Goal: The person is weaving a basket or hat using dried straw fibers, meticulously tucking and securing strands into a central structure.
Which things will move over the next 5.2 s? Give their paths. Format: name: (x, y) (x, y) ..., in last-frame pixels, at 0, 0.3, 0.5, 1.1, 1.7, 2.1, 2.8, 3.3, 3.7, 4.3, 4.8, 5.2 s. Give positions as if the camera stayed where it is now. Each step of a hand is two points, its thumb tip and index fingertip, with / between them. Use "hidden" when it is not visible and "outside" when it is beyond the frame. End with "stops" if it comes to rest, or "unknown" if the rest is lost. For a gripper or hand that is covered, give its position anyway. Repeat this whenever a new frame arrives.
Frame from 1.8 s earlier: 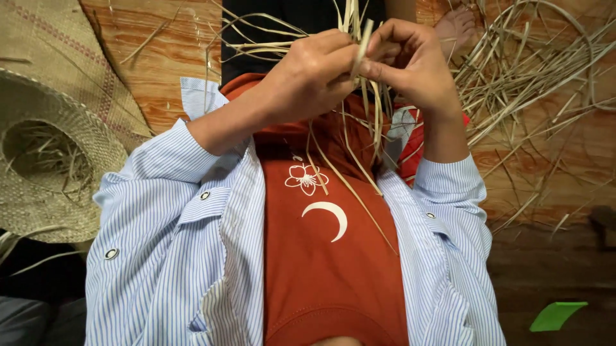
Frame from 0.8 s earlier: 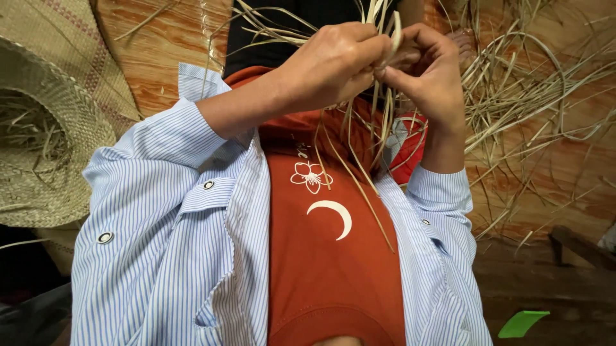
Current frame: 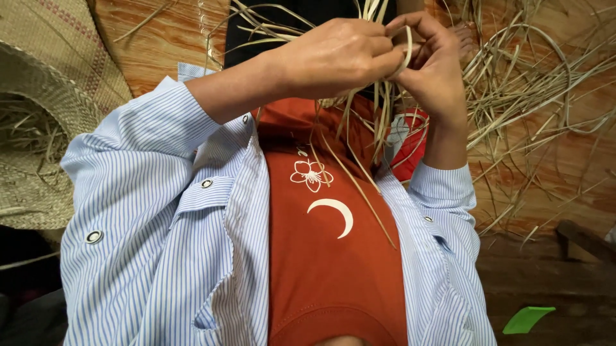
small unfinished woven straw basket: (354, 85) (350, 85) (349, 86) (347, 85) (347, 84) (346, 81) (347, 77) (347, 76) (347, 77) (345, 80) (343, 85) (342, 79)
left hand: (381, 68)/(382, 60) (370, 60)/(384, 49) (378, 61)/(382, 52) (377, 62)/(387, 42) (361, 64)/(379, 52) (368, 56)/(383, 33) (361, 53)/(355, 24) (363, 56)/(375, 4) (356, 58)/(368, 23) (352, 62)/(367, 26) (337, 80)/(351, 50) (348, 53)/(354, 48)
right hand: (380, 73)/(392, 25) (374, 82)/(395, 35) (380, 75)/(402, 33) (374, 65)/(407, 20) (369, 75)/(406, 23) (370, 73)/(407, 27) (371, 70)/(408, 33) (369, 69)/(398, 35) (365, 70)/(394, 42) (366, 71)/(388, 50) (377, 80)/(382, 64) (371, 73)/(374, 65)

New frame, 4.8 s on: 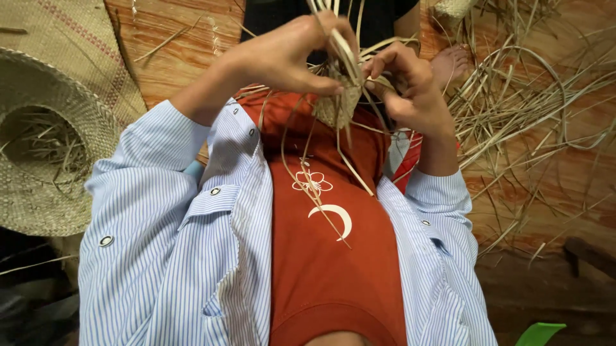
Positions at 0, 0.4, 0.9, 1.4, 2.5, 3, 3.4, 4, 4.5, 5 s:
small unfinished woven straw basket: (340, 94) (339, 89) (340, 85) (341, 85) (337, 81) (338, 82) (338, 82) (336, 83) (338, 85) (337, 92)
left hand: (335, 89)/(347, 61) (344, 65)/(349, 61) (354, 56)/(350, 64) (349, 64)/(351, 60) (342, 61)/(344, 60) (341, 60)/(343, 58) (339, 60)/(343, 59) (343, 60)/(346, 64) (335, 54)/(335, 48) (337, 61)/(339, 56)
right hand: (372, 90)/(376, 75) (366, 84)/(369, 75) (367, 73)/(365, 66) (369, 70)/(372, 62) (377, 114)/(378, 112) (400, 138)/(400, 131) (399, 141)/(399, 139) (387, 144)/(385, 115) (355, 72)/(357, 63) (355, 74)/(355, 70)

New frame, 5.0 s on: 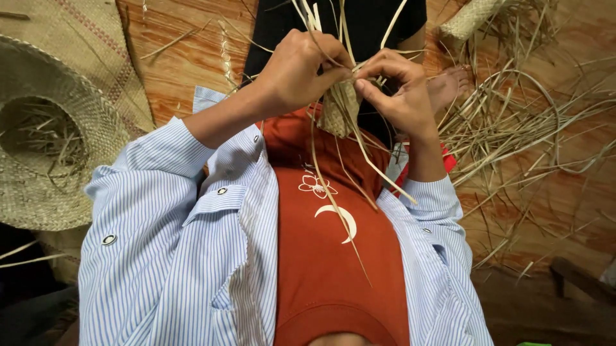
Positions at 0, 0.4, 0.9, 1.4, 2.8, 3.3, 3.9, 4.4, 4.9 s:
small unfinished woven straw basket: (340, 102) (342, 107) (343, 105) (395, 66) outside (400, 33) (356, 95) (352, 98) (347, 94)
left hand: (342, 72)/(344, 68) (348, 86)/(349, 87) (328, 97)/(322, 99) (390, 74)/(395, 32) outside (390, 74)/(402, 22) (350, 89)/(354, 74) (342, 94)/(340, 81) (348, 68)/(335, 61)
right hand: (357, 86)/(358, 82) (360, 88)/(361, 84) (365, 94)/(365, 89) (390, 86)/(403, 80) outside (441, 38)/outside (375, 94)/(382, 82) (376, 97)/(381, 85) (369, 74)/(375, 74)

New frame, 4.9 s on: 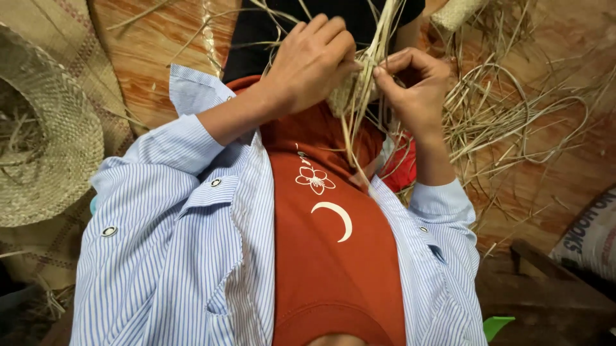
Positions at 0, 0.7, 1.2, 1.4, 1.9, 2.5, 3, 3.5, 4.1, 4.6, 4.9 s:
small unfinished woven straw basket: (354, 90) (380, 93) (385, 103) (408, 116) (347, 262) (322, 84) (315, 95) (334, 105) (329, 93) (349, 104) (359, 109)
left hand: (357, 63)/(344, 54) (371, 79)/(370, 73) (437, 52)/(463, 55) (463, 84)/(526, 125) unknown
right hand: (377, 71)/(384, 72) (390, 64)/(402, 47) (427, 74)/(425, 60) (489, 64)/(493, 75) unknown

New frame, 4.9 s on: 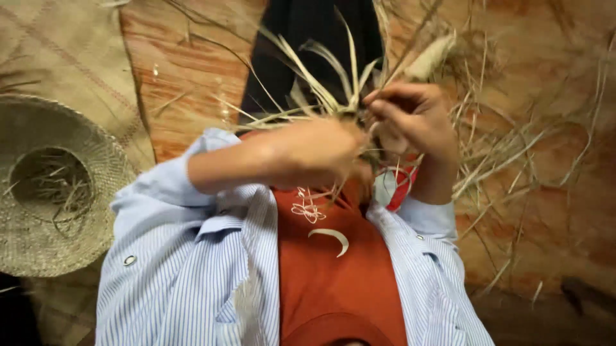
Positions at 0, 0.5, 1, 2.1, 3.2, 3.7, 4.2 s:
left hand: (359, 159)/(349, 138) (376, 98)/(383, 96) (377, 103)/(380, 97) (383, 103)/(379, 91) (399, 111)/(396, 105) (391, 111)/(393, 99) (393, 107)/(401, 99)
right hand: (376, 103)/(371, 93) (369, 117)/(367, 114) (372, 111)/(366, 119) (390, 99)/(396, 90) (406, 104)/(406, 96) (404, 102)/(401, 97) (411, 94)/(413, 84)

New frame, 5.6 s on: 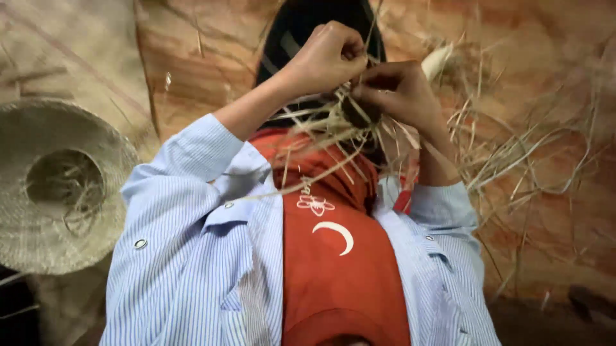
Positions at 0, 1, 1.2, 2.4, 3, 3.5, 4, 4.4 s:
left hand: (360, 61)/(356, 64) (364, 75)/(358, 77) (364, 69)/(358, 70) (359, 91)/(361, 86) (355, 91)/(350, 88) (355, 91)/(354, 91) (352, 97)/(353, 95) (353, 93)/(349, 91)
right hand: (361, 96)/(359, 86) (362, 88)/(362, 83) (373, 86)/(372, 78) (373, 90)/(373, 86) (365, 89)/(367, 82) (368, 91)/(367, 85) (369, 92)/(367, 86) (364, 98)/(366, 87)

